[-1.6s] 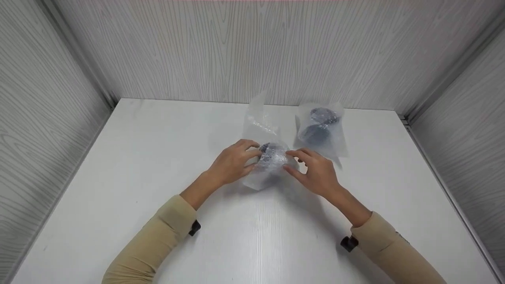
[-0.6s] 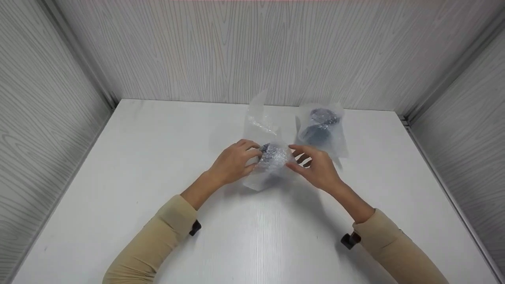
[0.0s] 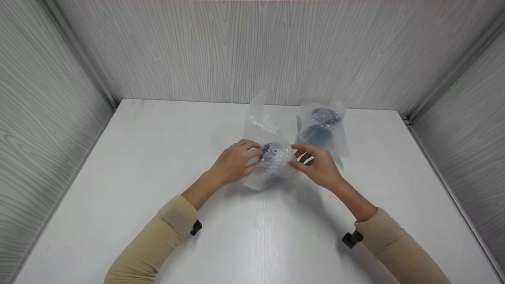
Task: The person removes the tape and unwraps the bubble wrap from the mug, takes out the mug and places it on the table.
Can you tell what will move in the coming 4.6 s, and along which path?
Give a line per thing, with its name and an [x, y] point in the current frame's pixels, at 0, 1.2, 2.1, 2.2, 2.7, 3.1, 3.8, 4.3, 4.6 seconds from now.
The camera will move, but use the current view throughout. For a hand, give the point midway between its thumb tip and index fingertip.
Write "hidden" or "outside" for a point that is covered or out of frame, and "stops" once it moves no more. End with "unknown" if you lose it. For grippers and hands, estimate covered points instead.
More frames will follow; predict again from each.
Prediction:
clear bubble wrap sheet: [267, 151] [269, 152] [269, 152] [269, 152] [270, 155] [271, 157] stops
right hand: [286, 151] [291, 160] [292, 172] [293, 174] [296, 186] [295, 193] [291, 204] [286, 206] [285, 206]

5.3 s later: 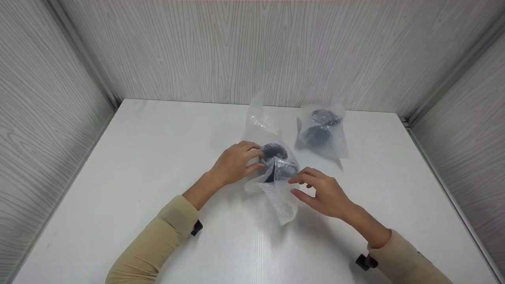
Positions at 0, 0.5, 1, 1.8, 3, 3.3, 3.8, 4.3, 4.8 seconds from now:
right hand: [287, 185] [284, 171] [282, 163] stops

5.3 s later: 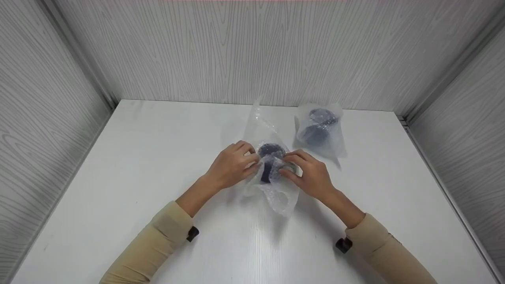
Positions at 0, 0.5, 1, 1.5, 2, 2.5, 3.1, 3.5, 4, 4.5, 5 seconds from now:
clear bubble wrap sheet: [267, 160] [267, 160] [264, 160] [262, 160] [261, 161] [260, 161] [260, 161] [260, 161] [260, 161] [258, 161] [254, 161]
left hand: [255, 158] [249, 159] [241, 160] [234, 163] [227, 168] [228, 168] [240, 172] [252, 179] [250, 176] [236, 171] [222, 170]

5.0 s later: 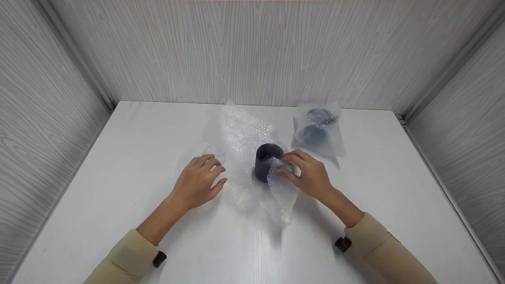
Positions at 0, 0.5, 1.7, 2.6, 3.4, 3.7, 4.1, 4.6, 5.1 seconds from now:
left hand: [220, 171] [212, 173] [207, 181] [205, 184] [211, 181] [223, 175] [242, 169] [252, 161] [257, 158]

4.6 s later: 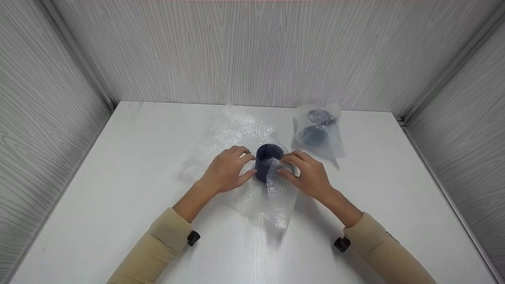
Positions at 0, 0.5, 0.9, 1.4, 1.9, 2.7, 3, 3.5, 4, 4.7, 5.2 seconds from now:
right hand: [276, 164] [276, 164] [276, 163] [276, 164] [276, 165] [280, 165] [281, 165] [285, 166] [289, 167] [299, 172] [306, 176]

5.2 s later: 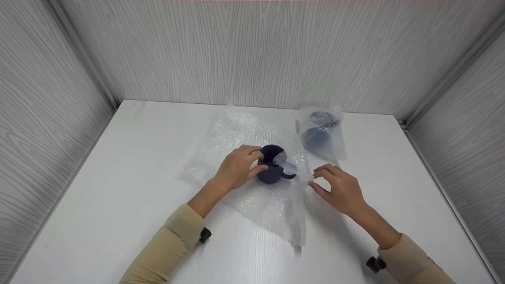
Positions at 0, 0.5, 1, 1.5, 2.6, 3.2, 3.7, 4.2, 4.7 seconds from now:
clear bubble wrap sheet: [255, 171] [258, 173] [260, 175] stops
right hand: [308, 178] [316, 179] [324, 181] [328, 182] [332, 181] [332, 180] [320, 182] [298, 186] [301, 183]

